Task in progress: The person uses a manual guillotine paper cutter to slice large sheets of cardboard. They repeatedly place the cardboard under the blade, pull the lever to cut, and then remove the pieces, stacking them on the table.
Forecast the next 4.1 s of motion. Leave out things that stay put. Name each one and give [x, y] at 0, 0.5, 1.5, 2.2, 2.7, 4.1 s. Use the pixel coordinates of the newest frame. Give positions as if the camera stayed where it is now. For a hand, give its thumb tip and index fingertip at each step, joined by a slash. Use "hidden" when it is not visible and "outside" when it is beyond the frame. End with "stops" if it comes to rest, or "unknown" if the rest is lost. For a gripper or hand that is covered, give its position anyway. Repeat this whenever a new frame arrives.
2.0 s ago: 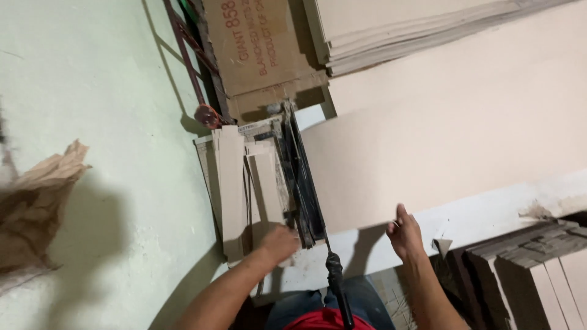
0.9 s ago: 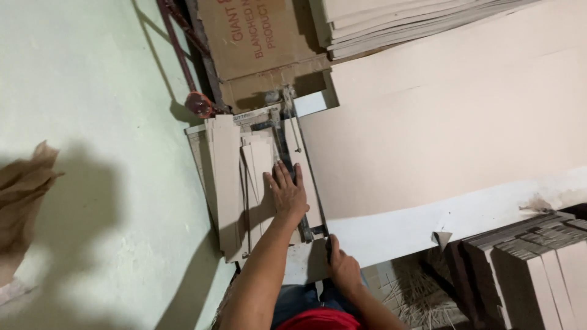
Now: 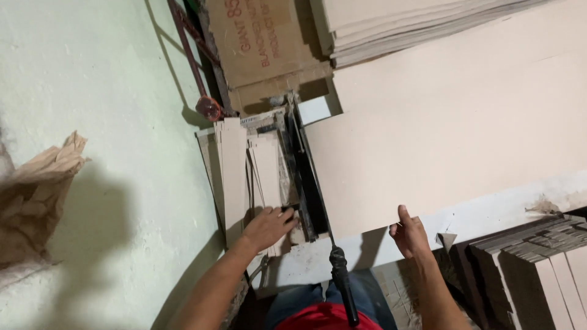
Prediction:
large beige cardboard sheet: [454, 147] [437, 145] [441, 143] [427, 147] [433, 142] [425, 158]
narrow cardboard strip: [270, 188] [269, 174] [269, 174] hidden hidden hidden
narrow cardboard strip: hidden hidden [301, 186] [268, 168] [268, 168] hidden
left hand: [279, 230]/[291, 223] [313, 206]/[297, 173] [310, 229]/[312, 230] [314, 208]/[299, 173] [310, 210]/[302, 168] [307, 199]/[304, 180]
right hand: [400, 207]/[404, 219] [366, 212]/[364, 224] [372, 223]/[369, 226] [373, 209]/[368, 220] [327, 277]/[338, 240] [382, 213]/[377, 222]

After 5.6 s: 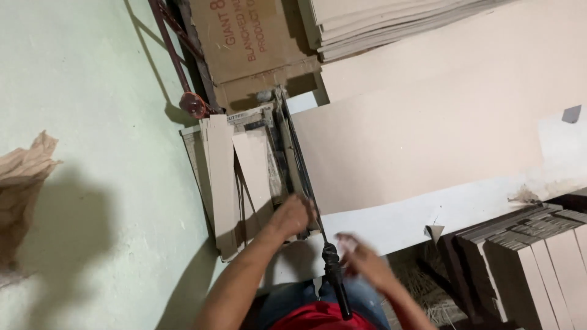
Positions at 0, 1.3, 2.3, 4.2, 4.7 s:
large beige cardboard sheet: [415, 139] [403, 140] [409, 143] [409, 143] [391, 150]
narrow cardboard strip: [295, 170] [254, 169] [254, 169] hidden hidden
narrow cardboard strip: hidden hidden hidden [276, 186] [260, 171]
left hand: [303, 216]/[305, 220] [301, 202]/[290, 168] [309, 224]/[306, 232] [297, 231]/[298, 235] [296, 203]/[292, 178]
right hand: [345, 243]/[341, 231] [355, 211]/[355, 221] [370, 213]/[370, 216] [374, 207]/[376, 211] [371, 207]/[372, 215]

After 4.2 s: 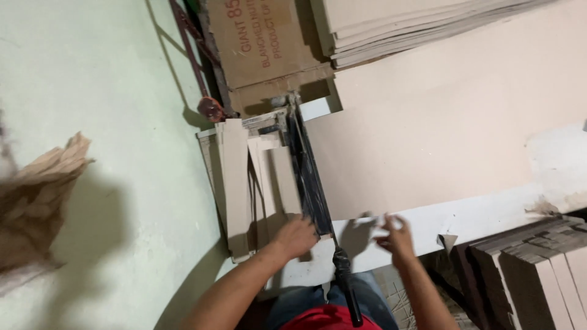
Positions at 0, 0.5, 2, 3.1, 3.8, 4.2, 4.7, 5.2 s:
guillotine cutter lever with black handle: [342, 261] [342, 261] [342, 258] [343, 262] [336, 245] [341, 256] stops
large beige cardboard sheet: [417, 151] [402, 158] [410, 148] [393, 152] [402, 149] [402, 149] [407, 160] [392, 154]
narrow cardboard strip: [286, 191] [272, 175] [272, 175] hidden hidden hidden hidden hidden
narrow cardboard strip: hidden hidden hidden hidden [311, 174] [311, 176] [272, 186] [270, 173]
left hand: [307, 236]/[307, 239] [307, 207]/[303, 183] [315, 216]/[322, 206] [314, 210]/[298, 177] [316, 210]/[305, 168] [314, 221]/[323, 210] [293, 237]/[295, 231] [315, 209]/[303, 175]
right hand: [384, 214]/[386, 218] [381, 214]/[382, 222] [343, 262]/[348, 238] [346, 227]/[351, 227] [335, 266]/[340, 237] [337, 265]/[345, 238] [408, 210]/[408, 220] [372, 214]/[372, 224]

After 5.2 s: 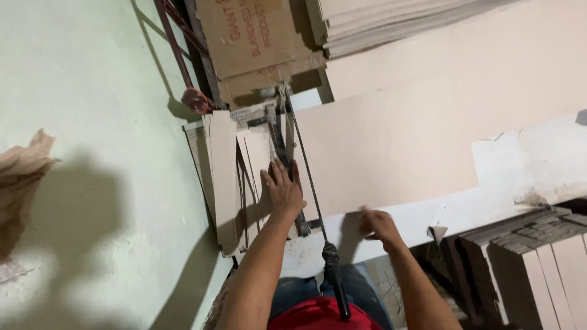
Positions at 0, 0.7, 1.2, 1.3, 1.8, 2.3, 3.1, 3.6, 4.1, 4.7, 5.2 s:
guillotine cutter lever with black handle: [330, 254] [329, 247] [331, 253] [329, 254] [329, 254] [329, 254] [329, 254] [329, 254] [329, 254] [327, 241] [328, 244]
large beige cardboard sheet: [383, 147] [389, 152] [389, 152] [389, 152] [412, 156] [526, 209] [436, 141] [385, 159] [376, 151] [384, 148] [384, 148]
narrow cardboard strip: hidden [306, 173] [302, 166] [298, 171] [260, 183] [258, 175] [261, 181] [257, 172] stops
left hand: [305, 202]/[293, 167] [308, 203]/[295, 161] [306, 199]/[318, 182] [317, 218]/[318, 220] [278, 227]/[282, 218] [274, 196]/[246, 174] [271, 199]/[254, 173] [294, 213]/[289, 186] [304, 202]/[292, 171] [304, 204]/[294, 161] [306, 204]/[295, 163]
right hand: [363, 207]/[363, 217] [325, 259]/[331, 234] [318, 267]/[332, 235] [339, 249]/[338, 236] [443, 194]/[446, 203] outside [427, 202]/[433, 210] [351, 219]/[351, 227] [342, 212]/[341, 221] [323, 258]/[331, 231] [323, 261]/[332, 232]

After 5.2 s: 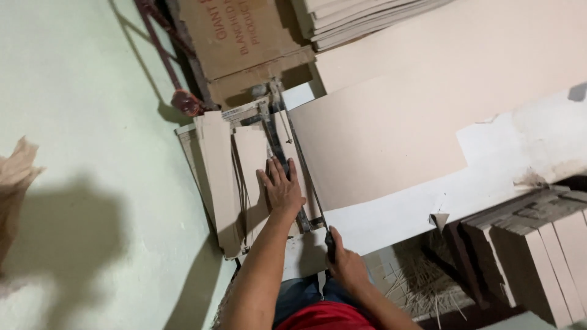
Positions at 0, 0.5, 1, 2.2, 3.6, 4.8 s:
large beige cardboard sheet: [378, 139] [378, 139] [372, 148] [370, 140] [357, 144] [363, 147]
narrow cardboard strip: [298, 167] [272, 181] [253, 171] [253, 171] hidden hidden
narrow cardboard strip: hidden hidden hidden [296, 169] [257, 163] hidden
left hand: [305, 202]/[291, 162] [296, 228]/[295, 233] [293, 204]/[290, 182] [313, 195]/[305, 186] [305, 203]/[288, 196] [270, 234]/[277, 232]
right hand: [326, 258]/[332, 228] [387, 195]/[403, 198] [375, 201]/[376, 206] [335, 253]/[337, 229] [322, 257]/[335, 229] [378, 192]/[382, 199]

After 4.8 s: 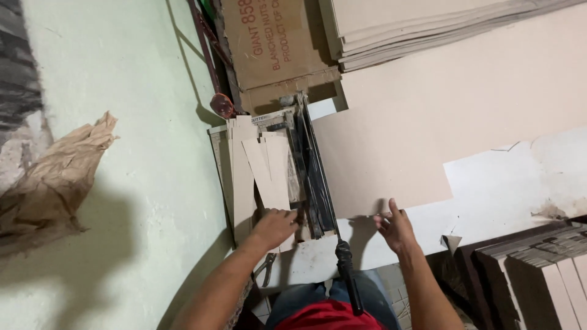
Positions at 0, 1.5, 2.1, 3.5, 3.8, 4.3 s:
large beige cardboard sheet: [379, 158] [373, 157] [374, 156] [365, 155] [365, 155] [368, 172]
narrow cardboard strip: hidden [313, 167] [276, 180] [278, 165] [278, 165] hidden
narrow cardboard strip: hidden hidden hidden [316, 169] [312, 174] [280, 176]
left hand: [284, 231]/[290, 230] [320, 210]/[312, 169] [291, 233]/[291, 237] [321, 205]/[311, 163] [319, 217]/[328, 210] [291, 214]/[298, 207]
right hand: [390, 201]/[394, 210] [335, 265]/[345, 234] [387, 202]/[397, 211] [333, 257]/[343, 233] [363, 236]/[350, 236] [390, 211]/[391, 218]

